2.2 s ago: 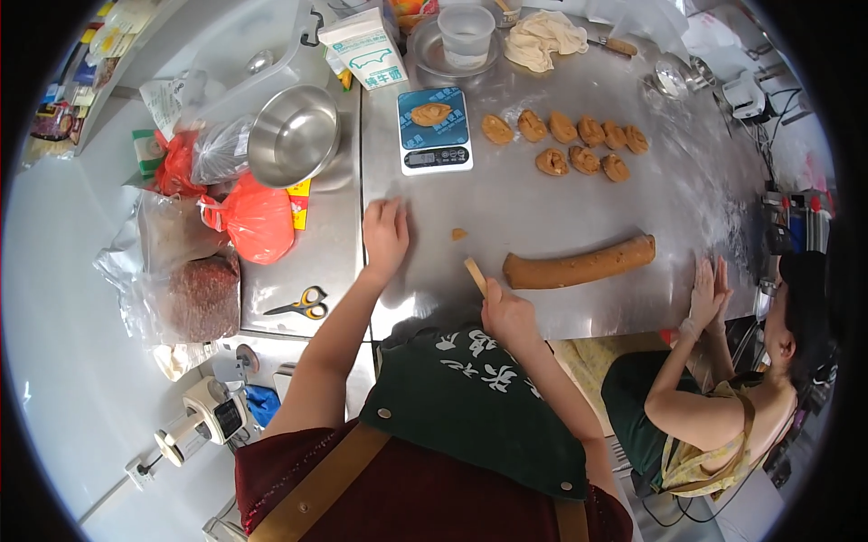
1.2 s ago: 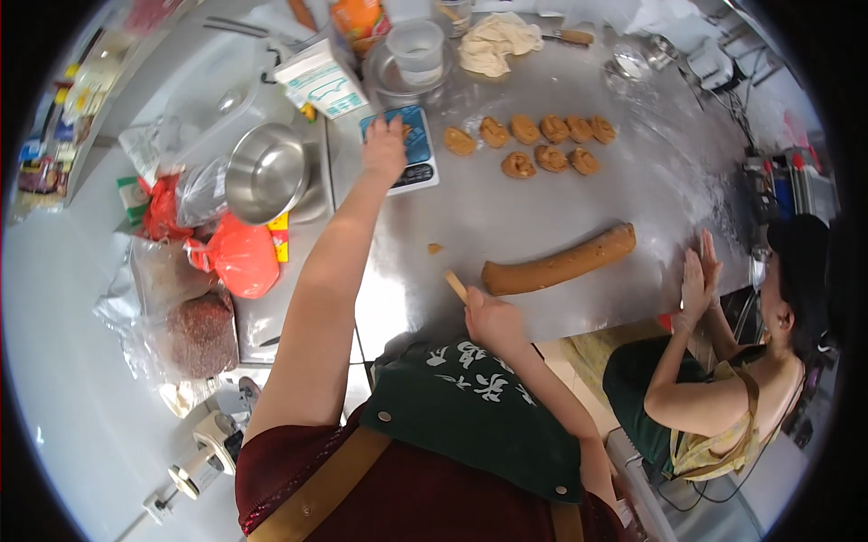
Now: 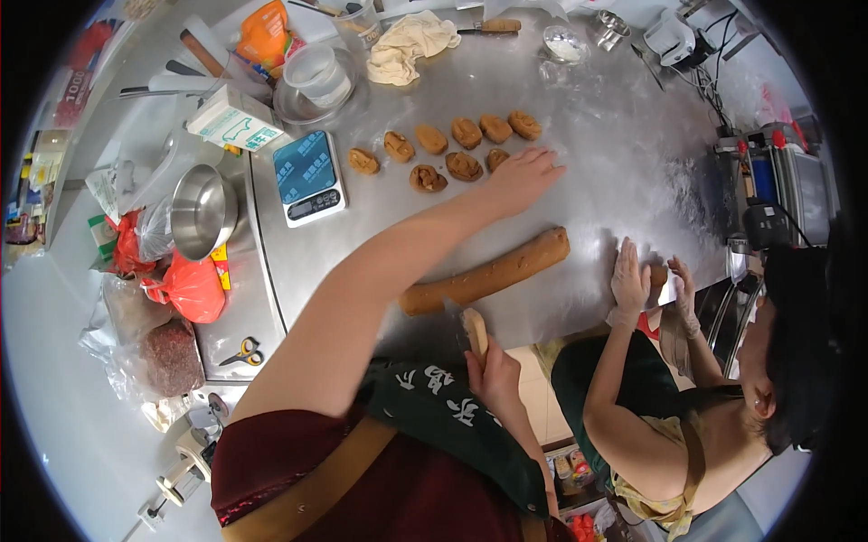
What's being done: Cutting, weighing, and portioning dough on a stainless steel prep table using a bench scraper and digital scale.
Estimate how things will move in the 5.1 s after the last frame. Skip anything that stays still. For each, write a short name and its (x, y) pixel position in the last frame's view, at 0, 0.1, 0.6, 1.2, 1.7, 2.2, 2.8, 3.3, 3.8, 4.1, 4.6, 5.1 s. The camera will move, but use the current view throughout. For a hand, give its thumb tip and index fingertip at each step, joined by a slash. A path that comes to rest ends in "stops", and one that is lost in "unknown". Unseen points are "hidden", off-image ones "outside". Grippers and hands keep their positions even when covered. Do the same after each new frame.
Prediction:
bench scraper with wooden handle: (465, 329) (467, 322) (439, 301) (432, 286) (448, 306) (419, 304) (411, 300) (412, 296) (413, 296) (414, 296) (410, 297) (410, 304)
oval brown dough portion: (512, 160) (534, 163) (534, 163) (534, 163) (534, 163) (534, 163) hidden hidden hidden hidden hidden hidden
oval brown dough portion: hidden hidden hidden (421, 295) (416, 303) (307, 170) (307, 153) stops
left hand: (541, 180)/(559, 168) (496, 192)/(511, 177) (413, 303)/(415, 282) (419, 304)/(418, 285) (416, 314)/(410, 290) (302, 179)/(303, 154) (356, 264)/(358, 255) (367, 285)/(369, 278) (329, 224)/(327, 217) (296, 156)/(296, 151) (310, 246)/(313, 241) (338, 308)/(340, 302)
right hand: (468, 354)/(484, 333) (468, 347)/(483, 326) (442, 326)/(454, 306) (432, 308)/(443, 300) (448, 328)/(464, 311) (420, 328)/(430, 310) stops

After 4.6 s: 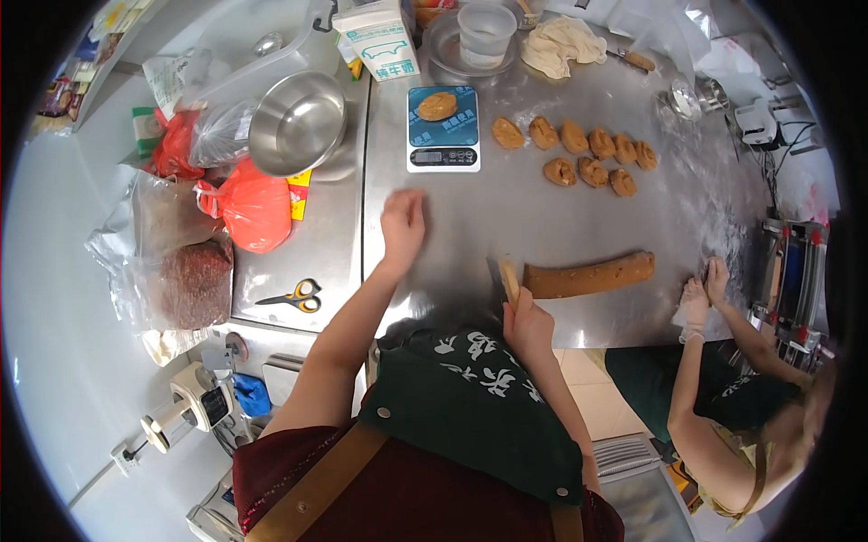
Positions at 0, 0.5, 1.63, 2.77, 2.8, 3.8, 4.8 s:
bench scraper with wooden handle: (506, 279) (508, 286) (521, 263) stops
left hand: (416, 200)/(421, 195) (423, 272)/(427, 267) (457, 269)/(461, 262) (433, 118)/(445, 94) (434, 124)/(446, 98) (421, 241)/(416, 222) (440, 107)/(441, 96)
right hand: (506, 306)/(519, 292) (508, 308)/(522, 292) (526, 276)/(541, 268) stops

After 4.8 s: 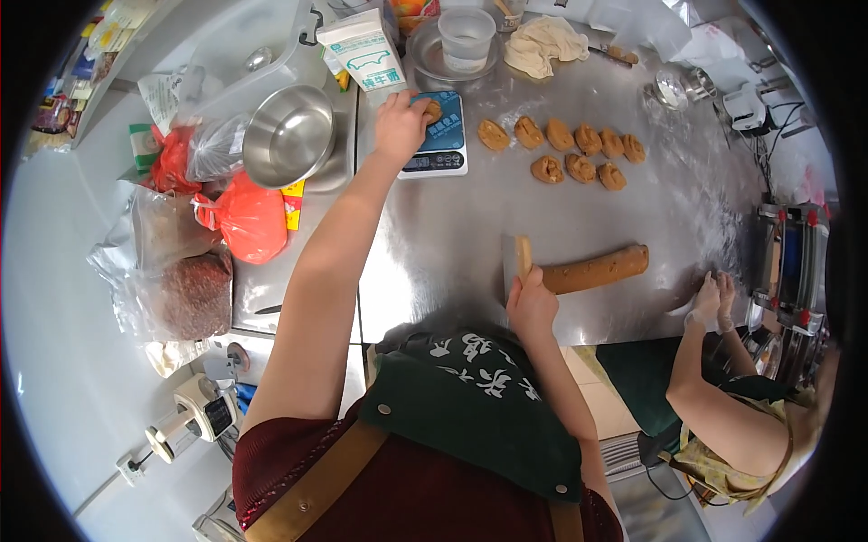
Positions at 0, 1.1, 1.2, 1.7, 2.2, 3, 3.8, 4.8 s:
bench scraper with wooden handle: (518, 259) (485, 252) (482, 248) (494, 269) (507, 280) (514, 277) (505, 288) (552, 291)
oval brown dough portion: (427, 112) (427, 112) (427, 112) (427, 112) (427, 112) (427, 112) (411, 108) (511, 172)
left hand: (425, 113)/(425, 102) (466, 250)/(467, 243) (466, 249)/(467, 243) (420, 156)/(420, 152) (412, 137)/(410, 112) (403, 252)/(398, 238) (420, 117)/(407, 97) (512, 288)/(523, 267)
right hand: (515, 280)/(530, 271) (486, 277)/(499, 267) (482, 273)/(496, 262) (492, 297)/(506, 279) (503, 303)/(518, 287) (509, 300)/(523, 288) (508, 315)/(523, 299) (549, 311)/(565, 300)

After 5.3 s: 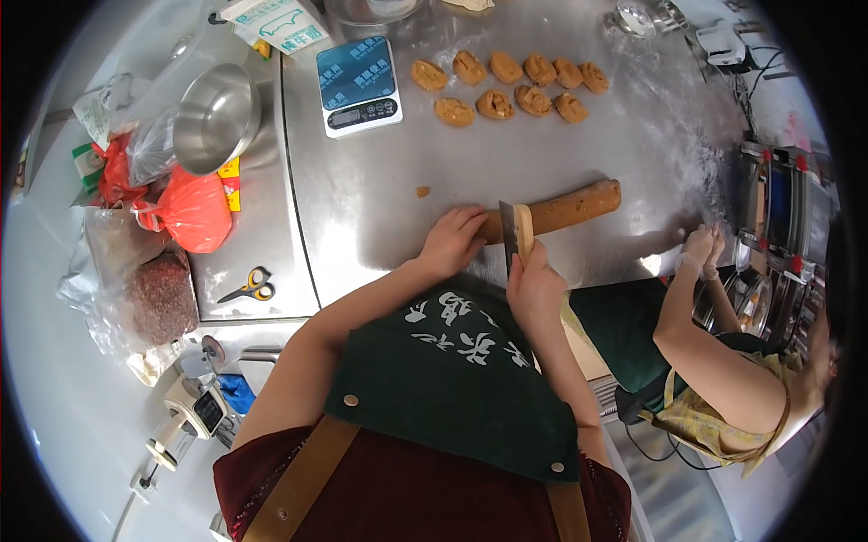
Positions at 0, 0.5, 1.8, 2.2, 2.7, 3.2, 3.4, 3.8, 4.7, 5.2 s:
bench scraper with wooden handle: (517, 233) (509, 213) (496, 233) (487, 230) (482, 233) (484, 231) (491, 233) (531, 239) (496, 218) (519, 221)
oval brown dough portion: hidden (487, 221) (349, 68) (341, 70) stops
small dough scrap: (422, 191) (422, 191) (422, 191) (427, 190) (387, 129) (342, 67) hidden hidden hidden hidden
left hand: (479, 243)/(484, 217) (480, 238)/(483, 213) (358, 85)/(352, 56) (432, 203)/(434, 193) (423, 206)/(428, 196) (343, 76)/(347, 70) (339, 81)/(347, 65) (357, 163)/(352, 143) (426, 211)/(433, 192) (462, 220)/(478, 210)
right hand: (515, 258)/(531, 243) (505, 237)/(518, 227) (487, 256)/(502, 241) (487, 256)/(502, 239) (483, 257)/(498, 240) (484, 253)/(499, 235) (486, 256)/(502, 239) (531, 256)/(550, 243) (497, 233)/(514, 216) (515, 239)/(538, 222)

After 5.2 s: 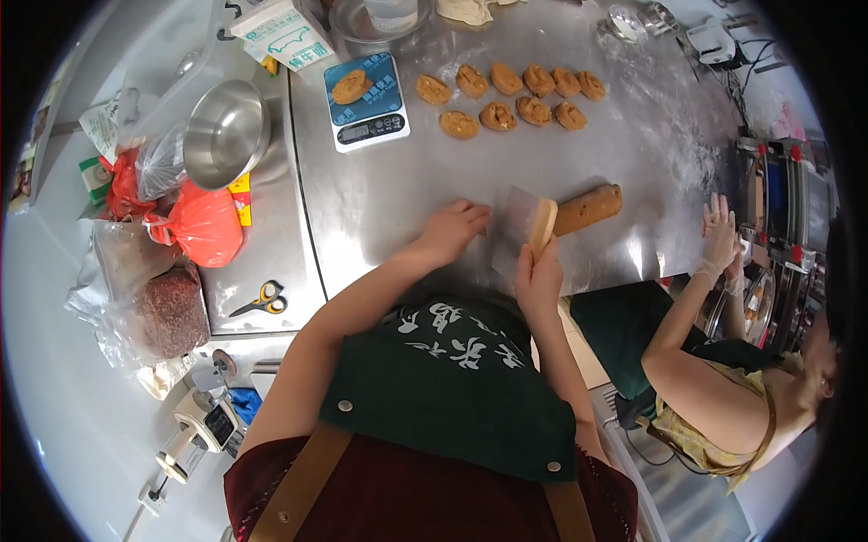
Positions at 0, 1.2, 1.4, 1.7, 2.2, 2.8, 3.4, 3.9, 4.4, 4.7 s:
bench scraper with wooden handle: (528, 230) (504, 233) (504, 231) (505, 232) (507, 231) (506, 234) (501, 230) (441, 204) (449, 210) (487, 243)
small dough scrap: (481, 224) hidden hidden hidden hidden (348, 87) (425, 197) (425, 203) (429, 196) (431, 193)
left hand: (472, 231)/(487, 221) (362, 100)/(349, 80) (349, 157)/(331, 140) (354, 227)/(344, 215) (350, 147)/(342, 134) (355, 95)/(350, 88) (421, 199)/(431, 187) (427, 209)/(423, 200) (414, 200)/(411, 194) (354, 97)/(351, 95)
right hand: (524, 248)/(545, 230) (502, 259)/(517, 238) (502, 258)/(517, 236) (503, 257)/(518, 237) (503, 255)/(520, 236) (504, 258)/(520, 240) (500, 253)/(514, 236) (452, 230)/(461, 207) (458, 235)/(468, 217) (491, 267)/(502, 247)

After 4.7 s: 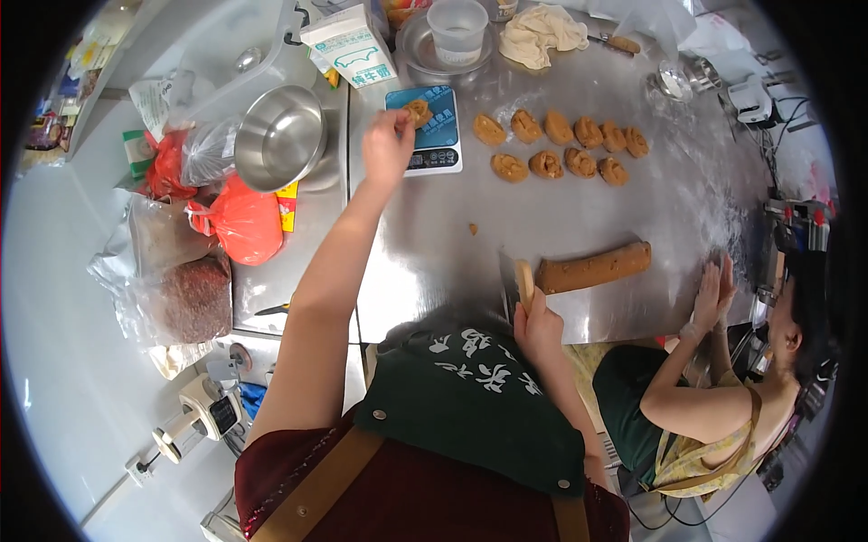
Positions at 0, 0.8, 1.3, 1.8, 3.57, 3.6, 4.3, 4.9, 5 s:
bench scraper with wooden handle: (518, 283) (523, 283) (523, 280) (522, 280) (514, 295) (519, 296) (586, 312) (577, 285) (579, 286)
oval brown dough portion: (415, 114) (415, 114) (415, 114) (415, 114) (499, 107) (530, 121) (642, 185) stops
left hand: (409, 123)/(406, 121) (387, 167)/(388, 160) (399, 260)/(398, 249) (419, 231)/(419, 222) (494, 122)/(496, 93) (525, 132)/(533, 103) (616, 191)/(636, 176) (532, 281)/(541, 261) (532, 283)/(542, 263)
right hand: (519, 307)/(532, 290) (521, 307)/(535, 290) (520, 303)/(533, 286) (520, 304)/(531, 288) (512, 322)/(529, 305) (517, 324)/(534, 306) (582, 333)/(597, 319) (574, 307)/(589, 290) (575, 309)/(592, 292)

